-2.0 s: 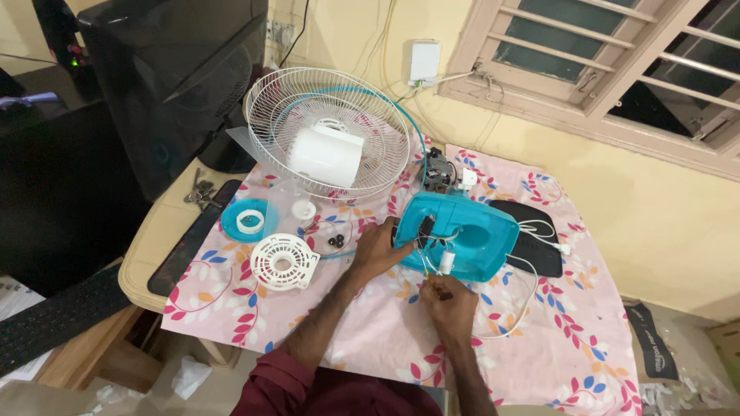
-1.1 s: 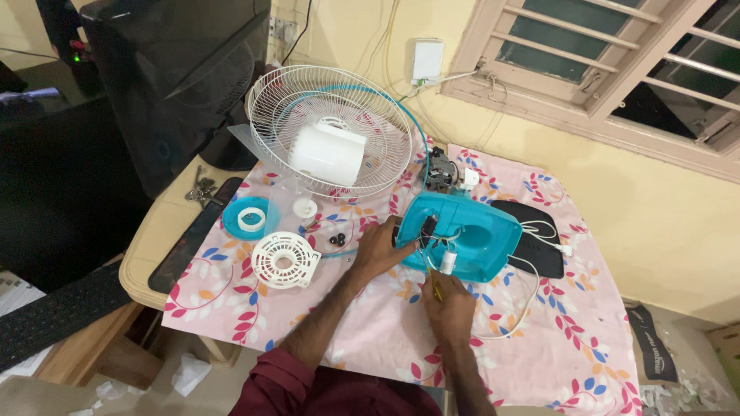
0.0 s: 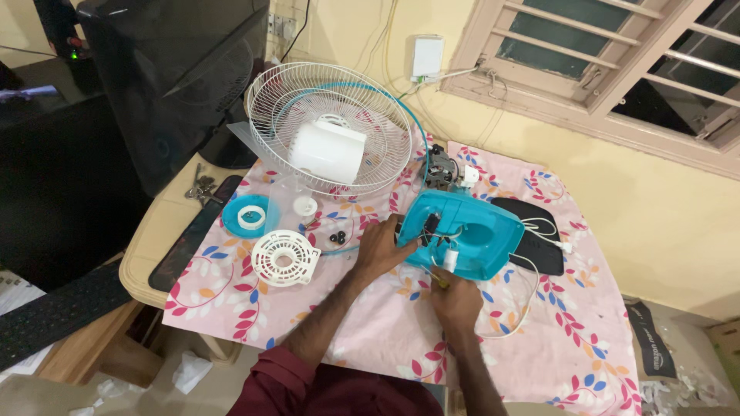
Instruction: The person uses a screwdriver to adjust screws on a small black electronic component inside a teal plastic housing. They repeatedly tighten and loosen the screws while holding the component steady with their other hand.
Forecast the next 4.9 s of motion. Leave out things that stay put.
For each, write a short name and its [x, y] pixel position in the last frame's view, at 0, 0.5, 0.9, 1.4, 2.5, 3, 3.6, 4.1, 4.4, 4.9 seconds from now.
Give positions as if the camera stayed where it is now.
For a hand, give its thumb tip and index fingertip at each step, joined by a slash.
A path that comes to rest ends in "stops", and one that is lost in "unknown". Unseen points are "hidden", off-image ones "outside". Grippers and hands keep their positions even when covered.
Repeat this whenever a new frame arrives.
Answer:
yellow-handled screwdriver: [438, 276] [429, 276] [416, 280] [449, 244] [449, 249] [447, 249] [439, 244] [446, 243] [443, 243] [439, 239]
left hand: [417, 243]/[404, 223] [416, 243]/[403, 223] [417, 244]/[403, 224] [424, 226]/[410, 201] [428, 226]/[421, 214] stops
right hand: [434, 280]/[434, 266] [434, 283]/[433, 266] [410, 281]/[411, 270] [443, 245]/[450, 234] [440, 245]/[449, 233] [438, 243]/[446, 233] [431, 236]/[441, 237] [437, 232]/[443, 240] [434, 241]/[448, 243] [437, 238]/[439, 243]

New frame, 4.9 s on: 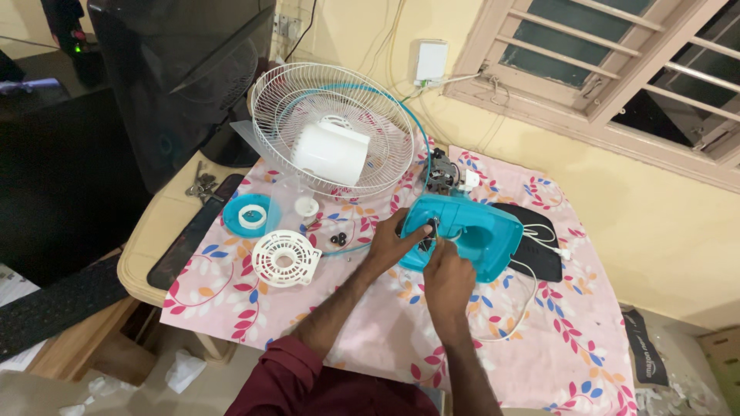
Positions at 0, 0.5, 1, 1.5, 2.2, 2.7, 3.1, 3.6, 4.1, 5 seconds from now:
yellow-handled screwdriver: [441, 240] [444, 250] [443, 243] [442, 240] [440, 238] [441, 243] [451, 248] [453, 253] [453, 252] [446, 237]
right hand: [438, 240]/[440, 244] [440, 239]/[447, 247] [437, 242]/[445, 240] [438, 236]/[447, 250] [437, 233]/[439, 246] [435, 245]/[444, 242] [447, 248]/[456, 242] stops

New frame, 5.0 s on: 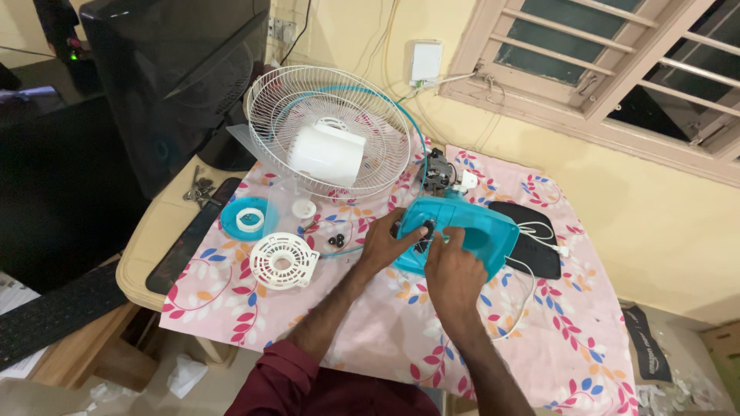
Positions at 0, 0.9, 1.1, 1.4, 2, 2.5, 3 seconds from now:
yellow-handled screwdriver: [442, 238] [442, 241] [436, 249] [410, 297] [403, 296] stops
left hand: [425, 233]/[414, 217] [425, 233]/[410, 217] [424, 233]/[411, 216] [423, 231]/[411, 214] [418, 231]/[410, 217] [409, 256]/[410, 226] [410, 255]/[408, 229]
right hand: [435, 237]/[447, 245] [446, 238]/[450, 264] [441, 257]/[447, 269] [413, 299]/[421, 294] [405, 274]/[403, 269] [413, 281]/[409, 272] [415, 283]/[410, 279]

